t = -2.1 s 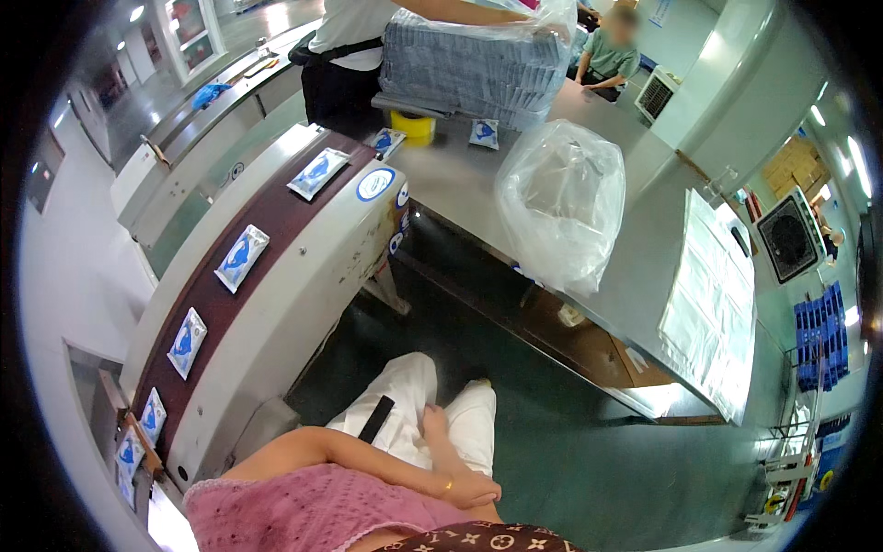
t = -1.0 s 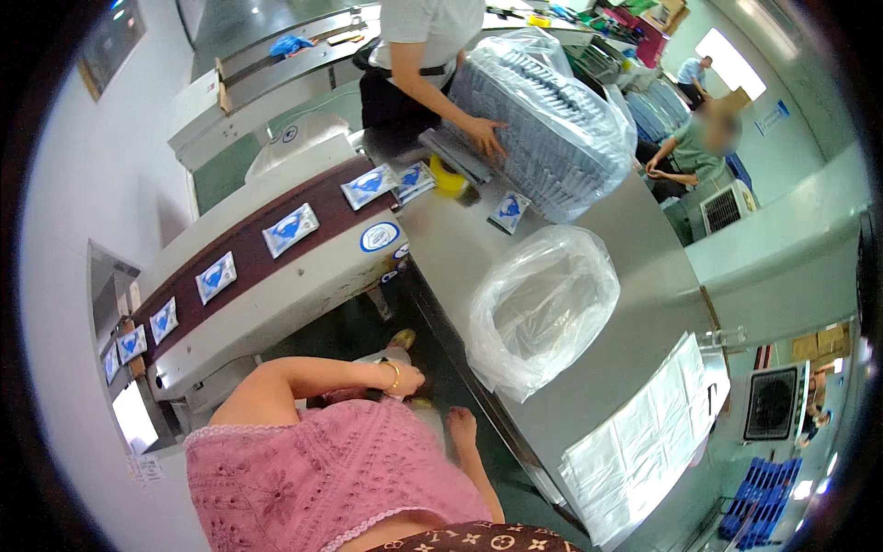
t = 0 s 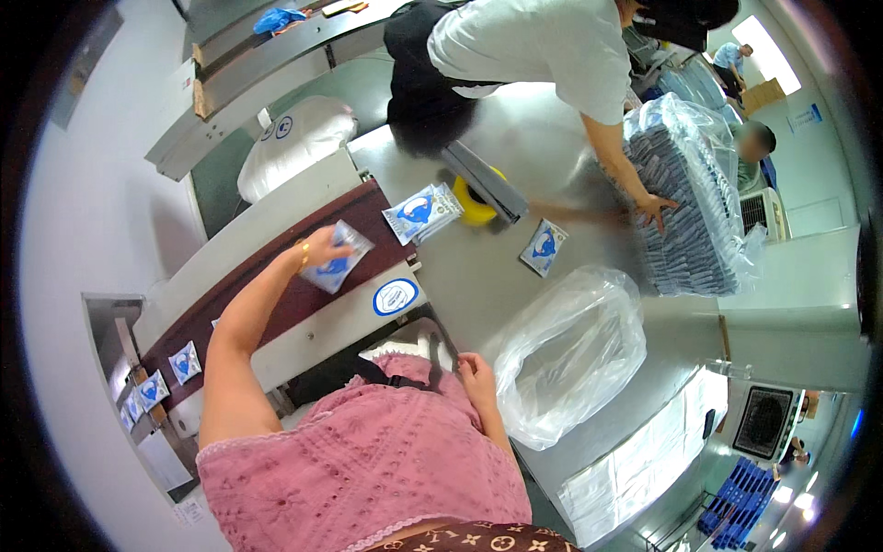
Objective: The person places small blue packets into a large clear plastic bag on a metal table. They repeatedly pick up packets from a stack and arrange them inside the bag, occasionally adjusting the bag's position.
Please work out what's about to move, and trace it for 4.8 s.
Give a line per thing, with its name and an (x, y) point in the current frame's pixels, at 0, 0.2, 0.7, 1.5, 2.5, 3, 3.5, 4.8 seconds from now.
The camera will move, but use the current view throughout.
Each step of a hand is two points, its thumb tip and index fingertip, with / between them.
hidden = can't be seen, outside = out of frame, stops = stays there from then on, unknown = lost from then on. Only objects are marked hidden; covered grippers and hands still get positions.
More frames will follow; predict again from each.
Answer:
bunch of small blue packets: (335, 257) (412, 217) (452, 277) (603, 336) (607, 304) stops
bunch of small blue packets: hidden hidden hidden hidden (450, 276) (450, 276) (391, 238) (599, 262)
left hand: (353, 256)/(349, 245) (413, 214)/(404, 203) (439, 292)/(461, 254) (592, 355)/(590, 343) (560, 369)/(582, 356) (536, 391)/(561, 379) (367, 235)/(374, 217) (563, 277)/(550, 252)
right hand: (462, 363)/(460, 356) (461, 360)/(460, 354) (479, 365)/(480, 356) (510, 386)/(532, 358) (604, 320)/(621, 297) (600, 315)/(614, 291) (606, 314)/(620, 302) (603, 317)/(621, 296)

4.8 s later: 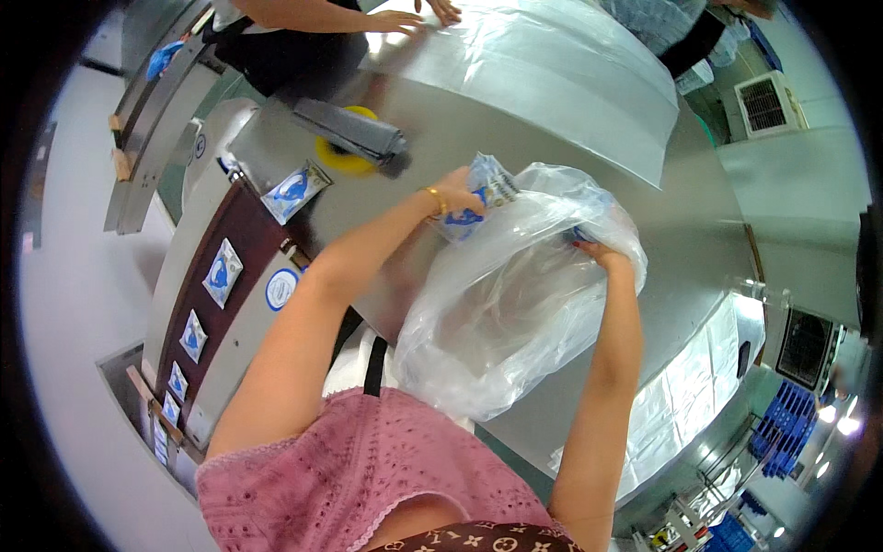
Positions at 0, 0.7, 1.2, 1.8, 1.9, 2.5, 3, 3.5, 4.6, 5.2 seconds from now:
large clear plastic bag: (517, 290) (517, 290) (534, 270) (506, 281) (501, 284) (506, 280) (506, 280) (506, 280) (509, 277) (507, 272)
bunch of small blue packets: (581, 235) (610, 223) (610, 223) hidden hidden hidden hidden hidden hidden hidden
bunch of small blue packets: (477, 195) (595, 246) (586, 238) (559, 250) (555, 247) (560, 251) (558, 252) (562, 249) (568, 240) (568, 240)
bunch of small blue packets: hidden hidden (190, 355) (190, 355) (190, 355) (233, 258) (281, 199) (352, 256) (542, 291) (529, 278)
left hand: (484, 211)/(473, 179) (568, 252)/(578, 234) (518, 333)/(534, 324) (466, 361)/(476, 353) (457, 349)/(469, 342) (262, 229)/(255, 201) (310, 201)/(299, 189) (373, 269)/(373, 214) (467, 342)/(488, 336) (473, 347)/(486, 337)
right hand: (575, 246)/(600, 214) (563, 267)/(585, 236) (569, 251)/(590, 214) (558, 271)/(577, 224) (556, 269)/(575, 221) (561, 274)/(582, 224) (559, 278)/(579, 230) (552, 273)/(574, 223) (548, 303)/(555, 264) (538, 296)/(551, 256)

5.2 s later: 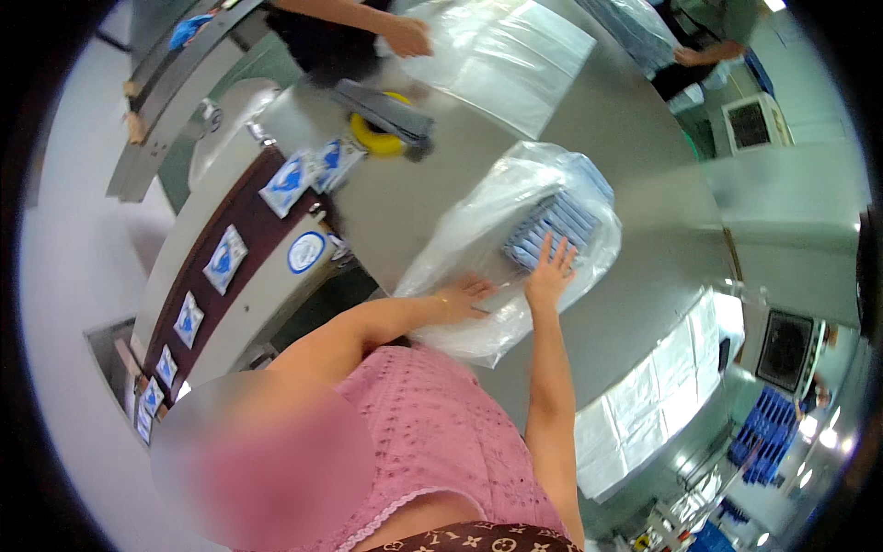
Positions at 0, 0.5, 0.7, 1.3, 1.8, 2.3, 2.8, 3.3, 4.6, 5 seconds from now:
bunch of small blue packets: (225, 258) (225, 258) (222, 262) (320, 155) (403, 203) (519, 279) stops
bunch of small blue packets: hidden hidden hidden hidden hidden hidden hidden hidden (262, 217) (342, 162)
left hand: (475, 319)/(487, 312) (338, 226)/(348, 212) (236, 249)/(229, 230) (341, 165)/(332, 154) (402, 234)/(410, 185) (501, 288)/(524, 274) (471, 335)/(478, 327) (438, 337)/(449, 330) (269, 203)/(268, 198) (343, 160)/(334, 145)
right hand: (537, 272)/(550, 235) (546, 279)/(555, 236) (547, 276)/(556, 235) (542, 279)/(555, 239) (537, 273)/(550, 235) (485, 337)/(492, 334) (487, 318)/(488, 300) (496, 308)/(502, 300) (499, 315)/(510, 297) (499, 320)/(513, 304)

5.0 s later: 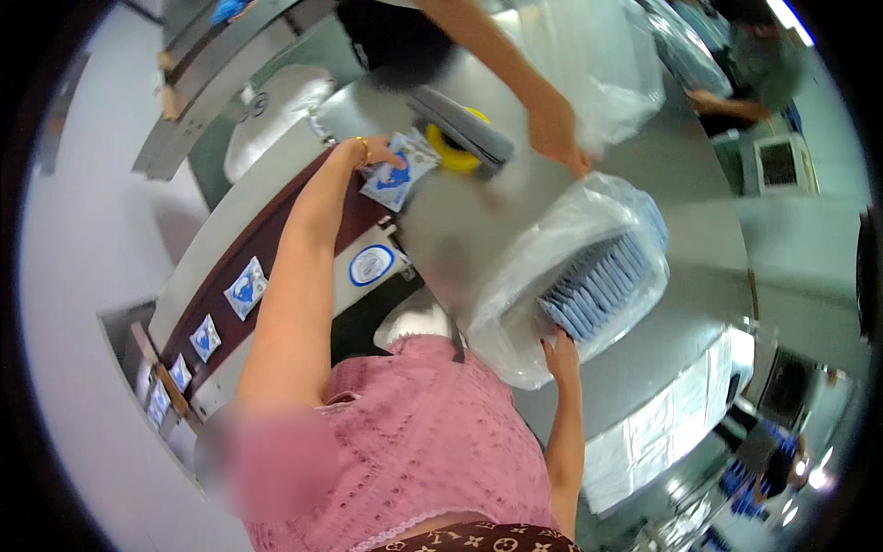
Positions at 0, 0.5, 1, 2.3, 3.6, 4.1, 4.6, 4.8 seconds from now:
bunch of small blue packets: (397, 171) (457, 236) (559, 337) (553, 329) stops
bunch of small blue packets: hidden hidden hidden hidden (285, 250) (394, 160) (433, 232) (514, 298)
left hand: (401, 170)/(388, 152) (436, 257)/(458, 214) (526, 343)/(564, 319) (484, 364)/(504, 348) (275, 266)/(265, 239) (384, 165)/(371, 154) (415, 251)/(435, 210) (479, 321)/(524, 277)
right hand: (544, 342)/(558, 326) (534, 344)/(553, 323) (549, 371)/(559, 356) (526, 336)/(537, 322) (551, 355)/(570, 334) (553, 354)/(569, 336) (541, 352)/(562, 336) (539, 352)/(559, 336)

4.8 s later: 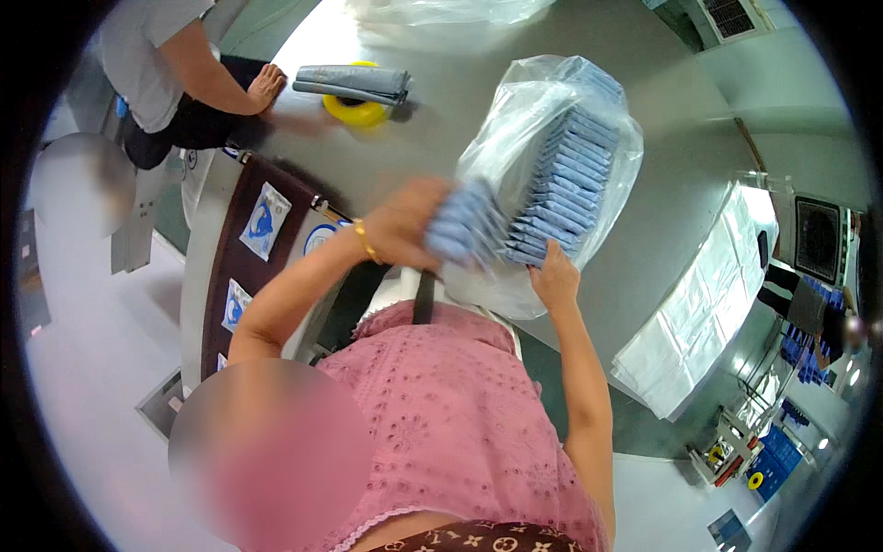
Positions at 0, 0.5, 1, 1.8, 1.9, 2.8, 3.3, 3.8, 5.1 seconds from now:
large clear plastic bag: (548, 186) (540, 186) (552, 193) (530, 187) (533, 186) (538, 188) (538, 188) (538, 188) (530, 187)
bunch of small blue packets: (462, 222) (524, 270) (531, 288) (518, 276) (519, 272) (520, 273) (520, 274) (520, 272) (541, 283)
bunch of small blue packets: hidden hidden hidden hidden hidden (266, 259) (331, 139) (395, 178) (464, 264)
left hand: (437, 259)/(462, 195) (497, 289)/(516, 244) (531, 290)/(548, 273) (446, 268)/(449, 261) (453, 278)/(465, 270) (268, 272)/(247, 257) (329, 156)/(319, 156) (390, 210)/(379, 155) (459, 251)/(465, 236)
right hand: (534, 268)/(549, 244) (516, 318)/(518, 308) (512, 342)/(515, 332) (505, 301)/(500, 262) (505, 302)/(501, 253) (516, 289)/(527, 248) (515, 296)/(529, 251) (505, 301)/(521, 250) (474, 290)/(478, 239)

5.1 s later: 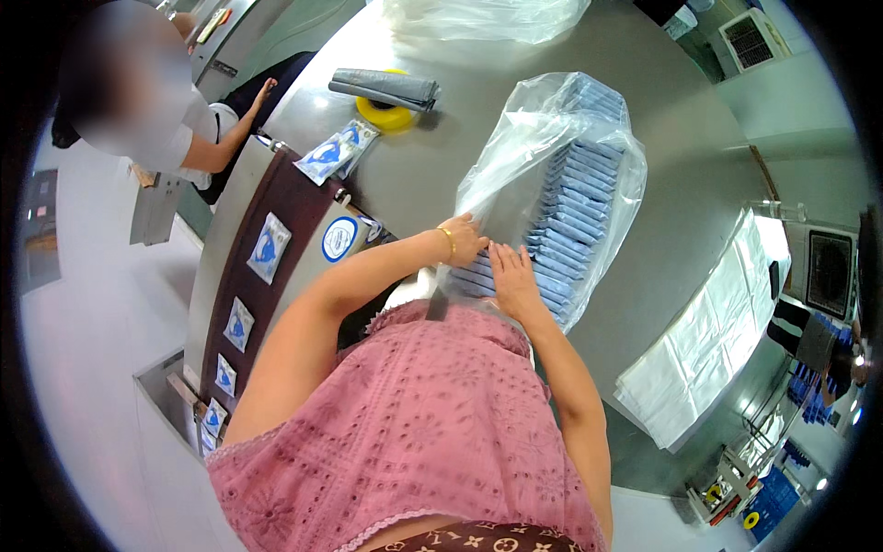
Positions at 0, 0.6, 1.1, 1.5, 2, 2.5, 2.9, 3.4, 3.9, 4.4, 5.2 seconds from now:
bunch of small blue packets: (239, 324) (239, 324) (239, 324) (259, 236) (328, 140) (409, 155) (513, 208) (506, 231) (486, 233) (477, 234) (475, 228)
small blue packet: hidden hidden hidden hidden hidden hidden hidden hidden (224, 332) (224, 332) (253, 280)
left hand: (473, 258)/(480, 245) (455, 256)/(453, 237) (258, 257)/(250, 245) (289, 234)/(275, 223) (365, 150)/(355, 149) (429, 202)/(424, 155) (510, 236)/(524, 194) (506, 225)/(513, 214) (513, 198)/(509, 181) (275, 221)/(276, 210) (270, 287)/(260, 268)
right hand: (485, 297)/(492, 246) (500, 278)/(498, 249) (507, 278)/(501, 250) (508, 273)/(501, 249) (503, 295)/(499, 248) (498, 290)/(499, 248) (505, 297)/(509, 266) (504, 231)/(518, 206) (491, 247)/(512, 210) (500, 244)/(519, 208) (500, 243)/(520, 207)

